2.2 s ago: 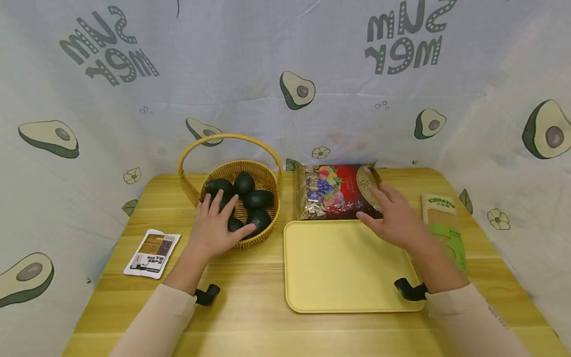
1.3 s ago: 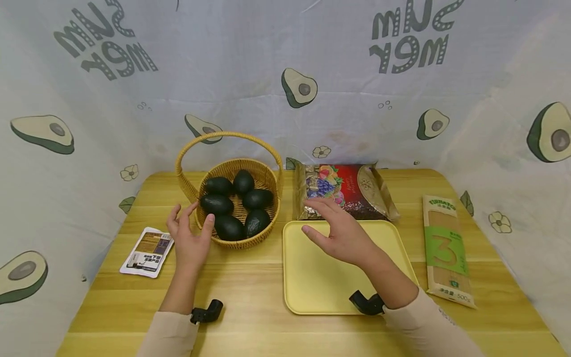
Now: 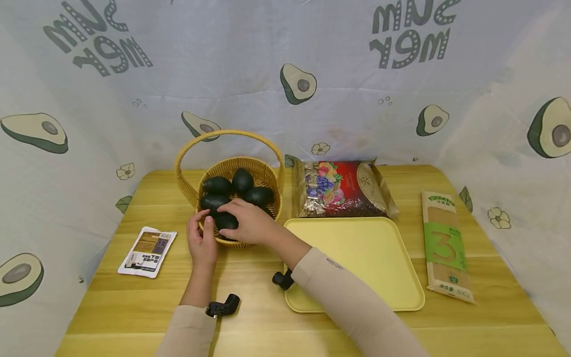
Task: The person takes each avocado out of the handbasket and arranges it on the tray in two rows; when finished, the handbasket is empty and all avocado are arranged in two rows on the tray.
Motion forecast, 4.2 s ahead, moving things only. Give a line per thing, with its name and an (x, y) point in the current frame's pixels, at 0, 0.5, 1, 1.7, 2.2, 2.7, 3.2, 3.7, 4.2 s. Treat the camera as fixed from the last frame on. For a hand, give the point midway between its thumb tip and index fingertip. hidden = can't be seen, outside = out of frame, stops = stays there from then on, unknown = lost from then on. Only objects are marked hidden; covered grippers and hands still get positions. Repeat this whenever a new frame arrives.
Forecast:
dark green avocado: (227, 223) (225, 224) (223, 221) (235, 204) (255, 202) (284, 210) (296, 213) (295, 230) (293, 232)
right hand: (227, 223) (229, 228) (226, 224) (236, 204) (260, 199) (291, 202) (304, 207) (300, 223) (299, 223)

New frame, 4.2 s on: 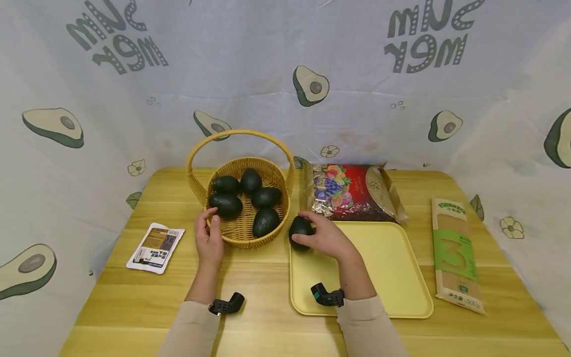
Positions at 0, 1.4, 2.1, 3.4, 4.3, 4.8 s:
dark green avocado: (266, 222) (266, 222) (260, 222) (246, 211) (304, 212) (338, 215)
right hand: (306, 225) (270, 210) (258, 226) (255, 213) (313, 211) (347, 212)

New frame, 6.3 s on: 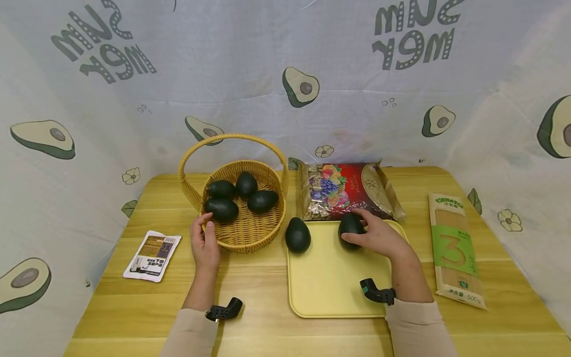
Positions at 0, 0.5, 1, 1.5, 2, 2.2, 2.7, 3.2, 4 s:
right hand: (358, 223) (357, 222) (360, 210) (293, 228) (243, 216) (237, 209) (229, 208) (228, 215) (231, 198)

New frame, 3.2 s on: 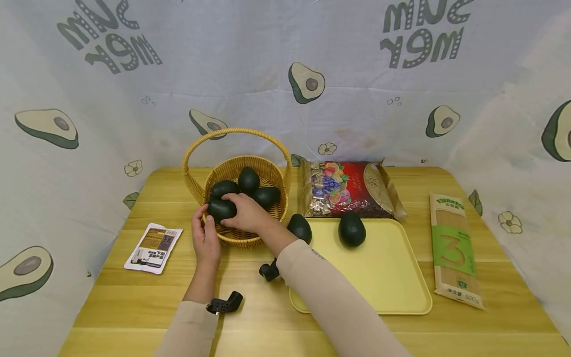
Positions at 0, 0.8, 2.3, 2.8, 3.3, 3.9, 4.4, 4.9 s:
dark green avocado: (222, 209) (226, 195) (259, 182) (315, 185) (369, 194) (395, 221) (399, 226) (398, 226)
right hand: (230, 210) (233, 193) (271, 184) (323, 183) (378, 189) (401, 214) (405, 220) (404, 218)

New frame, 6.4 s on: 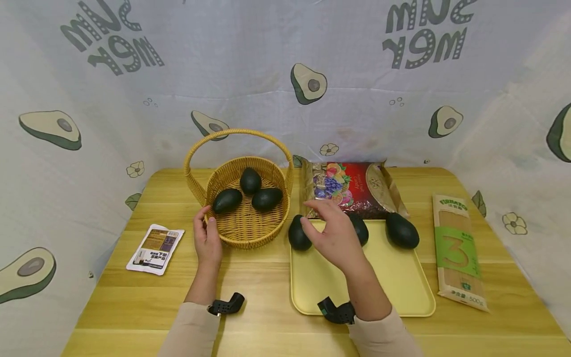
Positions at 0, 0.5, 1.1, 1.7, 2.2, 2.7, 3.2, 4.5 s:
dark green avocado: (267, 199) (267, 199) (256, 199) (242, 219) (238, 215) (240, 204) (249, 209) (302, 259)
right hand: (313, 213) (270, 203) (252, 194) (242, 212) (240, 209) (241, 200) (252, 206) (304, 255)

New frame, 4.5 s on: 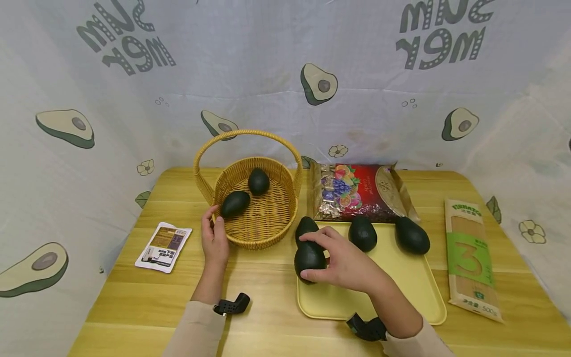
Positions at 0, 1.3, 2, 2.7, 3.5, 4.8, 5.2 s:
dark green avocado: (310, 262) (312, 292) stops
right hand: (311, 257) (310, 291) (314, 290) (316, 284) (317, 286) (316, 260) (313, 258)

